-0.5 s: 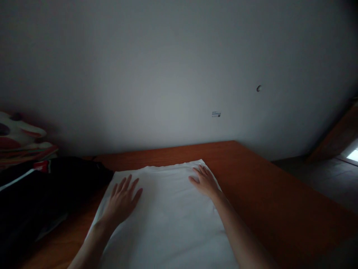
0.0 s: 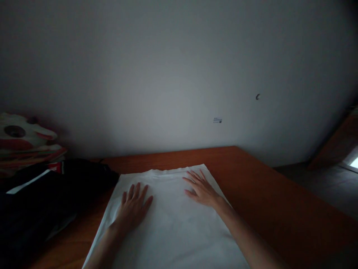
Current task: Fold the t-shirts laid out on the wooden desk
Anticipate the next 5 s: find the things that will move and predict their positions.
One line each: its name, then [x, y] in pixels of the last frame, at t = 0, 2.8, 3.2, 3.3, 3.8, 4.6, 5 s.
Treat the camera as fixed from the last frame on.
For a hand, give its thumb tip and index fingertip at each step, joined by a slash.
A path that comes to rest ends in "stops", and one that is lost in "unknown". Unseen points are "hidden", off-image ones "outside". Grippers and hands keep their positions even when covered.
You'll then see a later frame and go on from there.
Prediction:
white t-shirt: [167, 215] [244, 187] [244, 181] [245, 181] [231, 178] stops
right hand: [184, 193]/[182, 179] [213, 180]/[218, 171] [214, 174]/[219, 167] [214, 175]/[219, 167] [196, 180]/[194, 175] [175, 187]/[175, 178] [182, 182]/[182, 178]

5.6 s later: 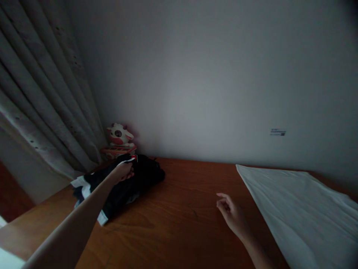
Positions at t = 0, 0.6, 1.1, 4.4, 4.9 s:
black t-shirt with red logo: [122, 181] [149, 177] [148, 180] [202, 213] [193, 217]
left hand: [137, 157]/[136, 160] [203, 180]/[207, 191] [187, 203]/[186, 193] [184, 193]/[186, 188] unknown
right hand: [218, 200]/[217, 195] [210, 210]/[218, 187] [207, 205]/[208, 193] [235, 199]/[231, 198] [251, 196]/[252, 190]

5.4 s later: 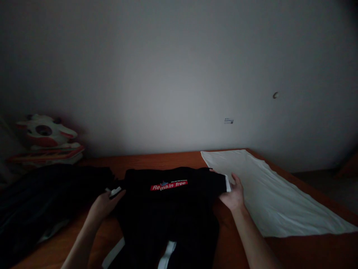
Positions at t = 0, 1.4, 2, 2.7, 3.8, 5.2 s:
black t-shirt with red logo: [167, 217] [169, 222] [169, 223] [170, 223] [170, 224] [169, 210]
left hand: [119, 189]/[116, 190] [90, 184]/[97, 186] [133, 194]/[127, 191] [137, 192]/[135, 184] [124, 189]/[127, 177] [140, 196]/[139, 187]
right hand: [229, 172]/[213, 172] [215, 174]/[208, 171] [199, 184]/[199, 181] [207, 183]/[205, 183] [207, 180]/[202, 177] [192, 186]/[197, 176]

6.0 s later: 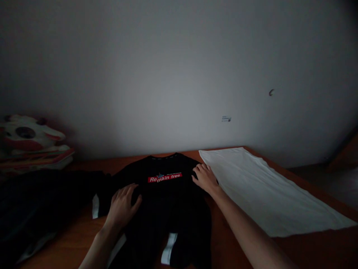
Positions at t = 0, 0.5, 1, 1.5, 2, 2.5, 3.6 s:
black t-shirt with red logo: [167, 206] [167, 205] [168, 205] [168, 206] [170, 201] [169, 192] [168, 189]
left hand: [139, 195]/[139, 186] [139, 194]/[139, 190] [139, 195]/[139, 189] [140, 194]/[139, 191] [149, 246]/[155, 221] unknown
right hand: [194, 174]/[194, 170] [207, 179]/[208, 175] [220, 173]/[217, 164] [194, 215]/[204, 216] [200, 223]/[197, 217] [203, 218]/[203, 199] [222, 193]/[219, 191]

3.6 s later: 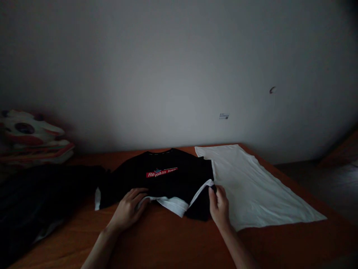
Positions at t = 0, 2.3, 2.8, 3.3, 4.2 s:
black t-shirt with red logo: [162, 185] hidden [160, 211] stops

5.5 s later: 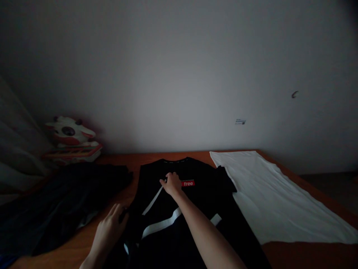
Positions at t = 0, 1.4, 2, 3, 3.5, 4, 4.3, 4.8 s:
black t-shirt with red logo: [179, 211] [186, 206] [186, 207] [186, 207] [185, 207] [189, 207] [190, 206] [186, 203]
left hand: [127, 212]/[128, 209] [151, 160]/[151, 159] [155, 179]/[154, 172] [152, 181]/[154, 175] unknown
right hand: [162, 180]/[165, 178] [162, 186]/[162, 179] [166, 185]/[165, 180] [162, 193]/[164, 186] [209, 246]/[207, 223] [219, 225]/[218, 233] [229, 189]/[230, 187] [222, 174]/[222, 173]

